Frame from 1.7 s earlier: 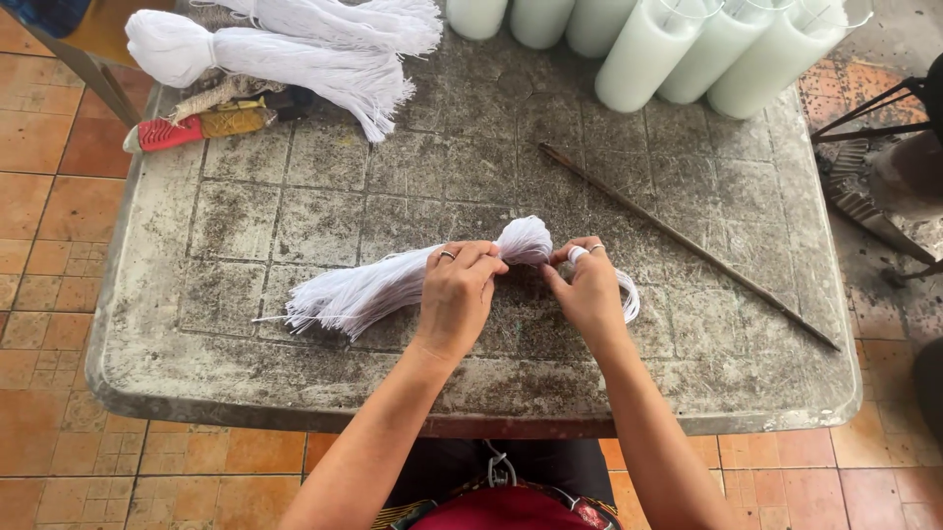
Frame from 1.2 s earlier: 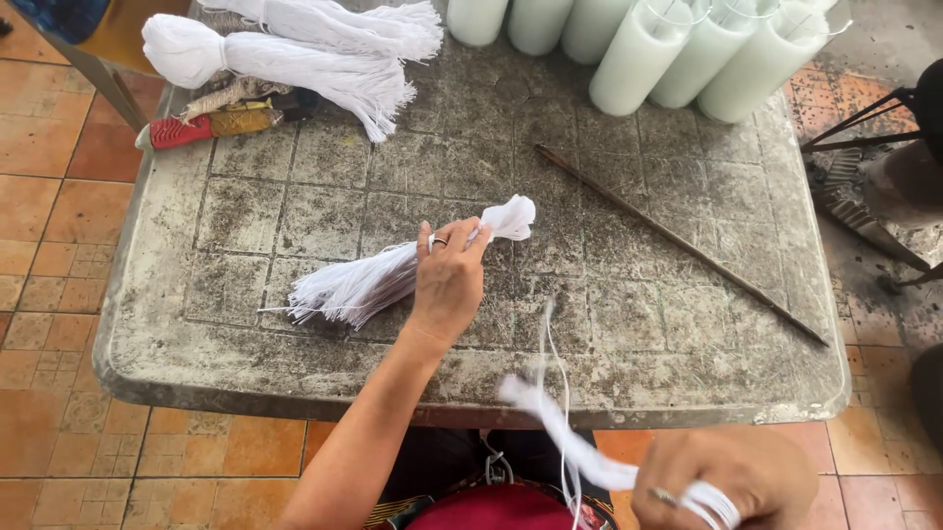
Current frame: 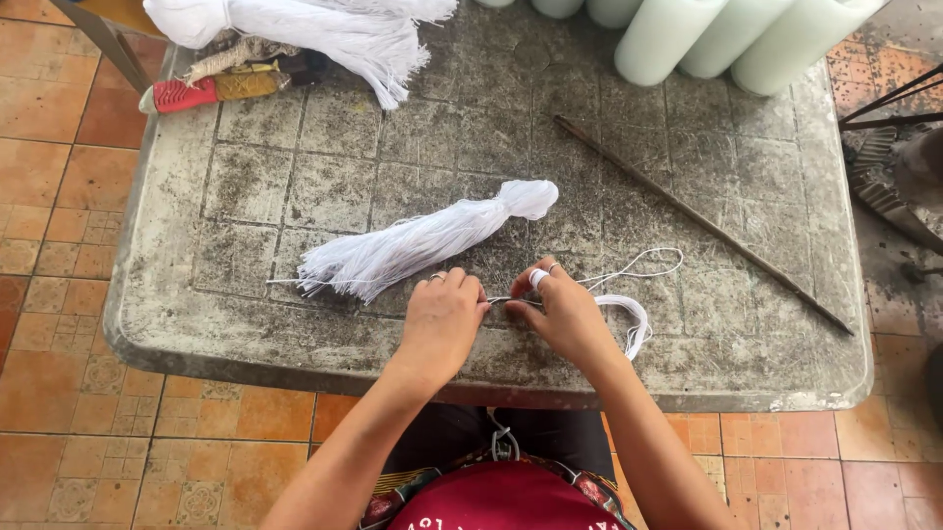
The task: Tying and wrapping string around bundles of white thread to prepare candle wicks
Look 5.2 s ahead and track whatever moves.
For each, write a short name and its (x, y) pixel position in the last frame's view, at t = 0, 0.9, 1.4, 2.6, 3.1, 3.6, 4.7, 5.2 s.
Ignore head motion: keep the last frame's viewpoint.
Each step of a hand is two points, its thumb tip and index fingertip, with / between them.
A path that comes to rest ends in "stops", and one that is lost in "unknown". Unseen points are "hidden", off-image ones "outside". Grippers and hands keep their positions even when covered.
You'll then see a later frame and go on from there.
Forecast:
small bunch of white wick strings: (625, 306) (626, 304) (615, 317) (586, 320) (580, 323) (577, 337) (638, 301) (656, 297)
single white wick strand: (597, 280) (579, 280) (592, 279) (561, 294) (555, 297) (545, 318) (577, 266) (581, 257)
left hand: (487, 311)/(475, 306) (452, 283)/(439, 284) (484, 294)/(474, 295) (544, 308)/(550, 298) (548, 303)/(550, 303) (528, 300)/(528, 300) (472, 292)/(485, 272) (469, 270)/(469, 270)
right hand: (508, 308)/(512, 296) (509, 303)/(516, 296) (493, 309)/(493, 295) (567, 280)/(554, 271) (555, 281)/(538, 273) (585, 281)/(572, 282) (733, 226)/(718, 232) (747, 225)/(735, 227)

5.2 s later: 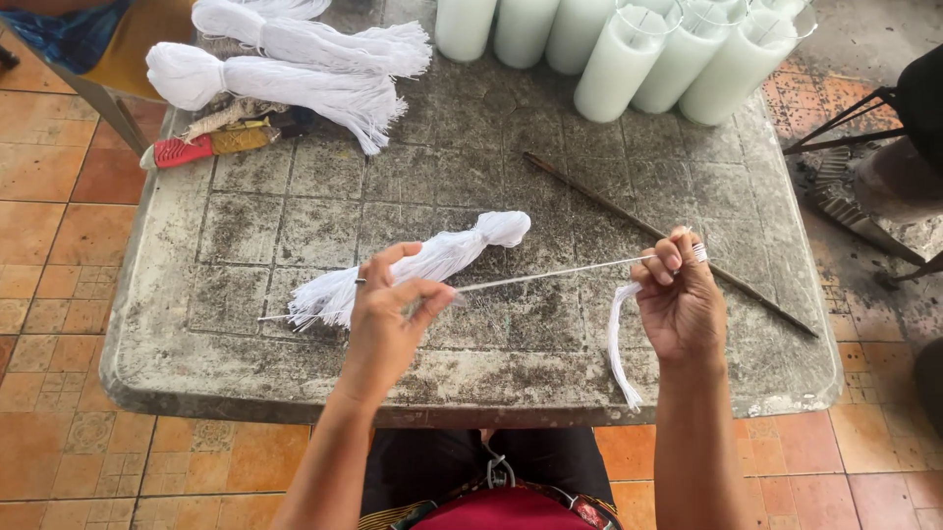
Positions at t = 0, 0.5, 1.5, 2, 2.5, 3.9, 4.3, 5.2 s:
small bunch of white wick strings: (617, 309) (564, 287) (551, 352) (573, 319) (529, 363) (532, 361) (546, 351) (545, 353)
single white wick strand: (545, 275) (513, 287) (460, 366) (544, 325) (537, 319) (518, 319) (528, 318) (531, 290)
left hand: (444, 293)/(444, 294) (490, 298)/(485, 300) (519, 350)/(524, 331) (557, 364)/(540, 360) (529, 318)/(532, 317) (509, 307)/(509, 316) (512, 312)/(510, 321) (529, 316)/(524, 319)
right hand: (688, 239)/(679, 242) (518, 309)/(533, 292) (540, 355)/(539, 341) (546, 320)/(553, 317) (540, 318)/(540, 319) (532, 317)/(527, 318) (551, 300)/(532, 294) (526, 311)/(522, 297)

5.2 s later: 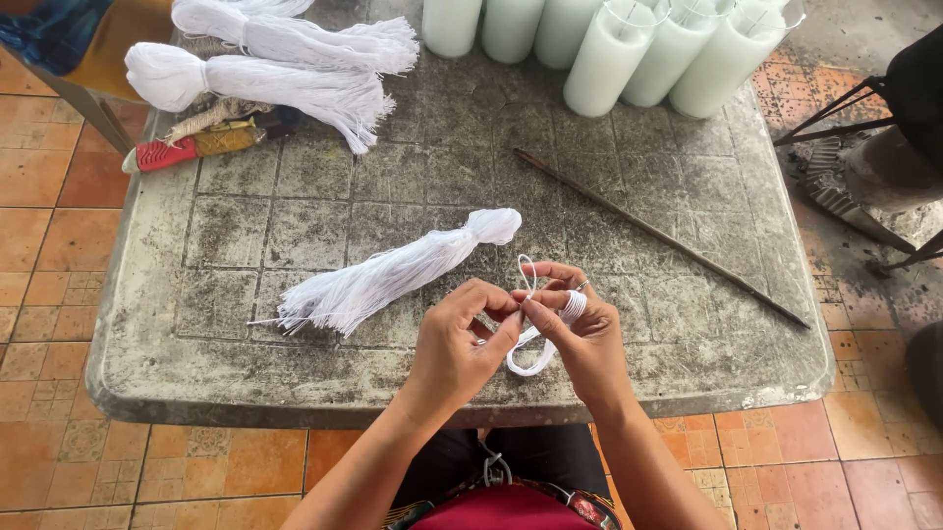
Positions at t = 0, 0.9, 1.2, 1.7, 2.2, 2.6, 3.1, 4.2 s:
small bunch of white wick strings: (539, 350) (538, 342) (539, 342) (535, 342) (534, 346) (537, 341) (530, 340) (652, 307)
single white wick strand: (525, 287) (504, 295) (505, 293) (505, 308) (515, 297) (530, 299) (532, 302) (601, 299)
left hand: (523, 314)/(517, 317) (510, 313)/(512, 318) (507, 315)/(511, 316) (485, 293)/(492, 297) (517, 304)/(512, 303) (528, 319)/(527, 313) (524, 310)/(523, 327) (396, 277)/(399, 286)
right hand: (519, 309)/(515, 294) (516, 309)/(518, 305) (514, 310)/(516, 303) (516, 313)/(517, 311) (523, 310)/(520, 306) (539, 295)/(534, 296) (559, 289)/(561, 307) (746, 266)/(757, 263)

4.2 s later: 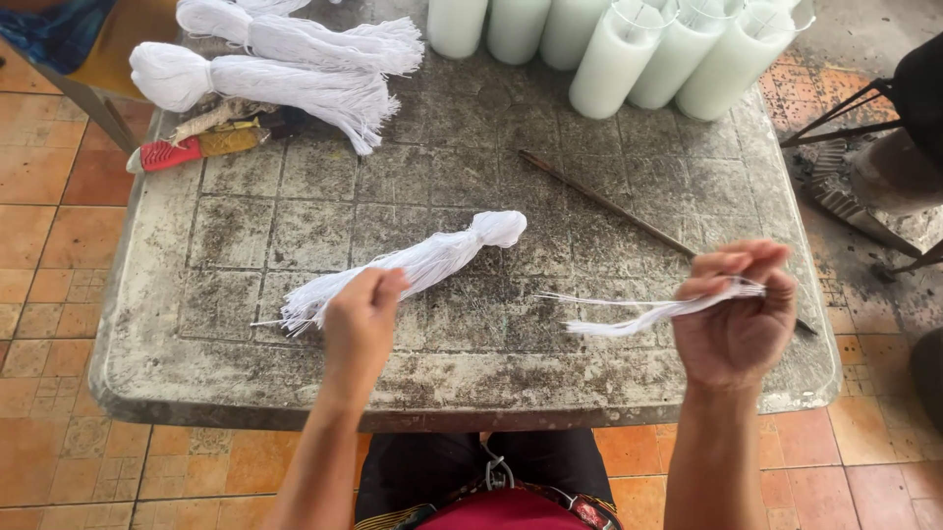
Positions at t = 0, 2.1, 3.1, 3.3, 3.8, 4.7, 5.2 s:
small bunch of white wick strings: (663, 311) (606, 298) (599, 328) (602, 444) (644, 356) (602, 340) (563, 322)
single white wick strand: hidden hidden (521, 317) (539, 415) (568, 289) (510, 308) (523, 312)
left hand: (403, 278)/(406, 287) (485, 270)/(489, 266) (474, 263)/(484, 257) (478, 261)/(486, 252) (480, 315)/(498, 298) (485, 322)/(488, 329) (505, 309)/(506, 307)
right hand: (760, 270)/(772, 267) (521, 237)/(529, 237) (584, 384)/(598, 393) (658, 437)/(662, 428) (653, 269)/(658, 268) (495, 311)/(500, 309) (566, 292)/(532, 308)

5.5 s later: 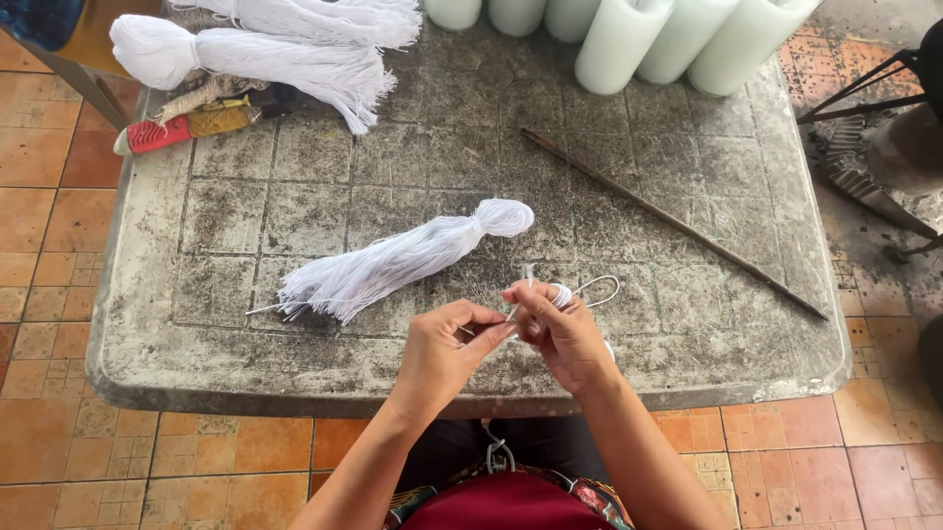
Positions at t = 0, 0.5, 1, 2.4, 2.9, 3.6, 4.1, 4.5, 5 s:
small bunch of white wick strings: (566, 302) (581, 297) (560, 310) (613, 329) (580, 334) (539, 337) (543, 341) (539, 342) (532, 338)
single white wick strand: (519, 305) (518, 311) (517, 308) (506, 260) (494, 291) (474, 337) (524, 312) (533, 307) (523, 303)
left hand: (510, 327)/(506, 320) (497, 327)/(497, 326) (512, 320)/(517, 324) (385, 267)/(391, 268) (482, 312)/(483, 311) (513, 307)/(523, 299) (537, 311)/(527, 307) (525, 301)/(529, 305) (513, 293)/(516, 301)
right hand: (523, 287)/(514, 302) (547, 276)/(529, 263) (520, 307)/(499, 299) (606, 260)/(613, 251) (493, 286)/(491, 276) (528, 314)/(532, 301) (531, 302)/(537, 297) (535, 310)/(536, 308) (540, 300)/(529, 311)

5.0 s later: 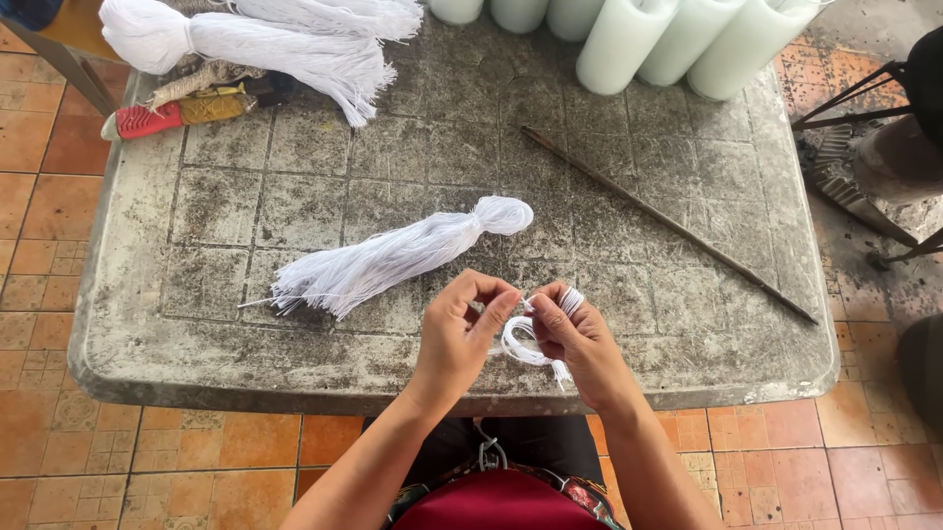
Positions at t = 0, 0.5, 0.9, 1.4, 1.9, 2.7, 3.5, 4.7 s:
small bunch of white wick strings: (530, 339) (538, 337) (540, 331) (547, 325) (563, 321) (555, 286) (562, 434) (607, 315)
single white wick strand: (523, 303) (515, 294) (518, 305) (558, 353) hidden hidden hidden hidden
single white wick strand: hidden hidden hidden hidden hidden hidden (499, 305) (565, 277)
left hand: (514, 293)/(516, 301) (486, 282)/(494, 292) (520, 303)/(519, 304) (530, 285)/(528, 260) (538, 331)/(527, 364) (473, 253)/(484, 248) (467, 250)/(473, 232) (468, 317)/(455, 312)
right hand: (539, 300)/(527, 311) (549, 296)/(541, 304) (529, 308)/(521, 299) (593, 286)/(558, 295) (639, 271)/(608, 260) (532, 247)/(530, 233) (633, 475)/(648, 524) (497, 322)/(504, 314)

